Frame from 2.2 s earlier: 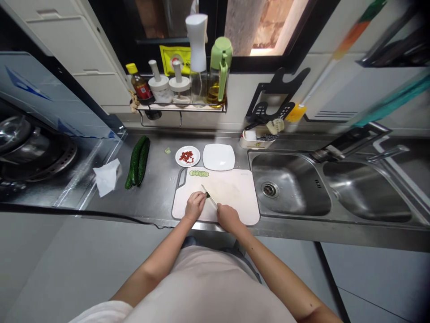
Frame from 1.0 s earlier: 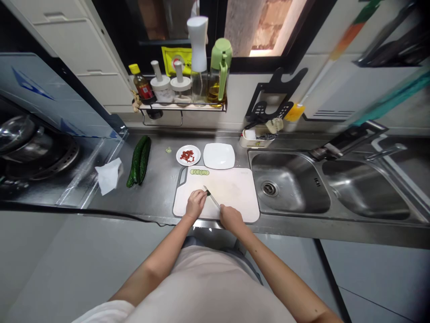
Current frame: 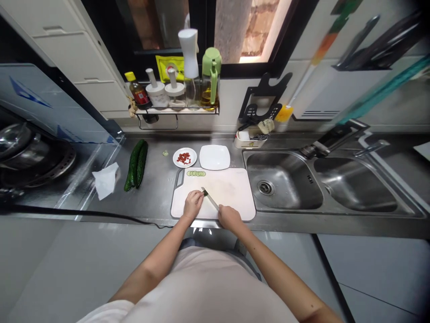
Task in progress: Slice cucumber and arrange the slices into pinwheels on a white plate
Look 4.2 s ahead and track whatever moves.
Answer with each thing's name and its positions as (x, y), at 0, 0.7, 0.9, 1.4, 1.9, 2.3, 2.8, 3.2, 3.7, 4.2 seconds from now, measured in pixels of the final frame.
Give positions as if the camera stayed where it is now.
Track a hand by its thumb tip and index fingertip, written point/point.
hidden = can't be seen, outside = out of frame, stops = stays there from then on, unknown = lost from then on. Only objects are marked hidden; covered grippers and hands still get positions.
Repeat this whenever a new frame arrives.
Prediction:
kitchen knife with black handle: (214, 204) (221, 204) (224, 204) (230, 205) (234, 202) (234, 202) (232, 200) (228, 200) (221, 201) (214, 200)
round cucumber slice: hidden (213, 192) (212, 191) (215, 191) (206, 175) stops
left hand: (202, 195)/(205, 194) (194, 190)/(195, 185) (204, 191)/(205, 184) (215, 189)/(215, 189) (204, 175)/(205, 173) (202, 173)/(205, 170) (202, 173)/(203, 173) (197, 185)/(198, 184) (202, 194)/(203, 192) (202, 195)/(205, 194)
right hand: (221, 211)/(220, 212) (228, 215)/(227, 207) (229, 215)/(228, 202) (235, 216)/(234, 203) (241, 213)/(241, 203) (241, 213)/(240, 203) (239, 211)/(238, 205) (235, 208)/(234, 205) (226, 207)/(227, 210) (220, 207)/(221, 209)

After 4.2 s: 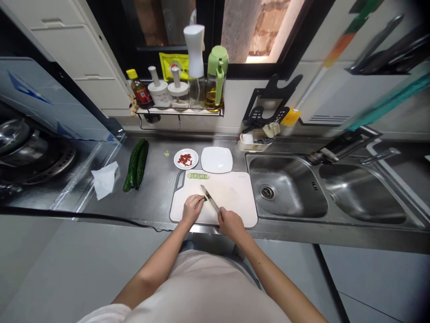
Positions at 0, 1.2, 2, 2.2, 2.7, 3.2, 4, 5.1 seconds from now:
kitchen knife with black handle: (214, 205) (213, 207) (211, 205) (209, 201) (214, 209) (211, 205) (206, 198) (206, 197)
right hand: (220, 213)/(221, 215) (220, 219)/(218, 219) (217, 214)/(216, 215) (215, 210)/(214, 211) (220, 220)/(219, 220) (217, 213)/(216, 214) (213, 207)/(211, 207) (212, 206)/(211, 205)

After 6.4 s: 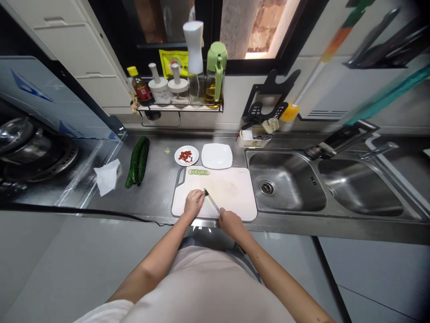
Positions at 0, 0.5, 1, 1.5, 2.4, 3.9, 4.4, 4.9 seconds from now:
kitchen knife with black handle: (216, 205) (220, 203) (227, 202) (228, 204) (232, 203) (231, 197) stops
dark green cucumber end piece: (206, 193) (204, 193) (204, 191) (204, 193) (204, 195) (203, 194) (169, 163) (165, 156)
round cucumber slice: hidden hidden (219, 193) (218, 192) (210, 172) stops
left hand: (203, 194)/(206, 194) (202, 195)/(204, 192) (209, 189)/(210, 185) (218, 190)/(217, 190) (207, 172)/(210, 171) (204, 195)/(205, 190) (172, 164)/(168, 160) (168, 158)/(165, 155)
right hand: (223, 216)/(221, 215) (228, 213)/(226, 211) (231, 211)/(229, 198) (231, 212)/(230, 199) (241, 213)/(239, 203) (236, 205)/(235, 203) stops

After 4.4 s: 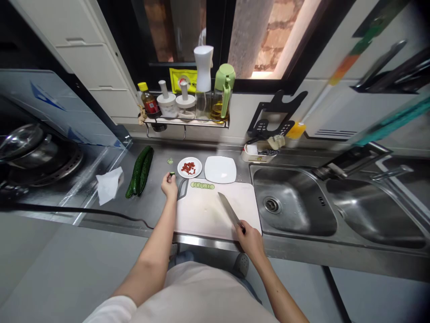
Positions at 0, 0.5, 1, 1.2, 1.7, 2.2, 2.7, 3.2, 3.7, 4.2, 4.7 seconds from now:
kitchen knife with black handle: (232, 215) (235, 216) (235, 213) (233, 213) (232, 213) (234, 212) (234, 211) (234, 211) (233, 211) (230, 215) (223, 222)
dark green cucumber end piece: (171, 174) (168, 166) stops
round cucumber slice: (212, 187) (212, 187) (212, 187) (212, 187) (212, 187) (212, 186) (212, 187) (205, 208) (203, 206) stops
left hand: (174, 175)/(170, 171) (170, 168)/(168, 165) (170, 165)/(168, 162) (170, 166)/(168, 163) (196, 176)/(196, 173) (212, 187)/(211, 184) (211, 188)/(213, 188) (203, 207)/(206, 205) (202, 204)/(206, 204) (200, 208)/(203, 202) (200, 209)/(202, 202)
right hand: (239, 225)/(236, 223) (241, 226)/(239, 224) (240, 225)/(238, 223) (239, 224)/(237, 222) (238, 223)/(236, 222) (239, 224)/(237, 222) (239, 223)/(238, 223) (238, 223)/(238, 223) (238, 222)/(239, 223) (235, 223)/(236, 225) (231, 230)/(232, 232)

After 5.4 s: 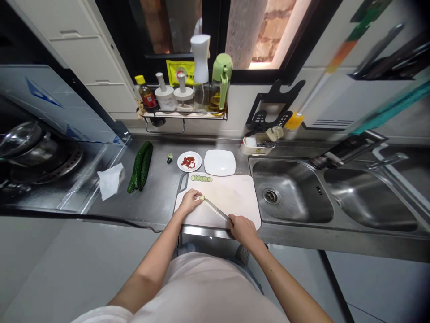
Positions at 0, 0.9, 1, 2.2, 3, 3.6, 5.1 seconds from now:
kitchen knife with black handle: (220, 212) (218, 209) (218, 209) (215, 206) (216, 206) (215, 203) (232, 204)
right hand: (230, 219)/(231, 222) (230, 217)/(230, 219) (230, 217)/(229, 218) (229, 214)/(226, 214) (229, 214)/(226, 215) (230, 210)/(227, 211) (236, 214)/(238, 216)

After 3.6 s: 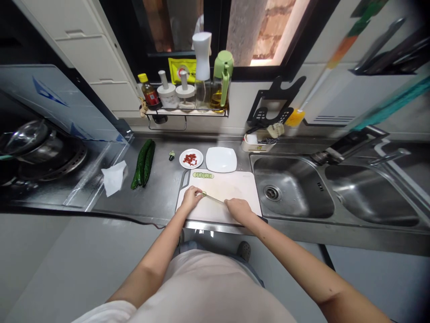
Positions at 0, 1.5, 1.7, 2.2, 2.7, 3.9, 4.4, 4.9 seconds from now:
kitchen knife with black handle: (217, 199) (233, 200) (232, 200) (232, 199) (232, 198) (232, 200) (232, 200) (224, 206)
round cucumber slice: (212, 176) (212, 176) (212, 176) (212, 176) (212, 176) (211, 193) (210, 195) (209, 196)
round cucumber slice: (204, 194) (203, 192) (198, 185) (193, 180) hidden (194, 181) stops
left hand: (202, 195)/(202, 193) (202, 192)/(203, 191) (198, 185)/(198, 184) (191, 180)/(193, 178) (203, 177)/(204, 176) (209, 190)/(212, 190) (206, 193)/(208, 192) (206, 194)/(209, 193)
right hand: (231, 205)/(228, 206) (238, 209)/(240, 211) (237, 209)/(239, 211) (237, 209)/(238, 211) (237, 209)/(238, 211) (238, 209)/(238, 210) (237, 208)/(238, 210) (234, 214)/(234, 216)

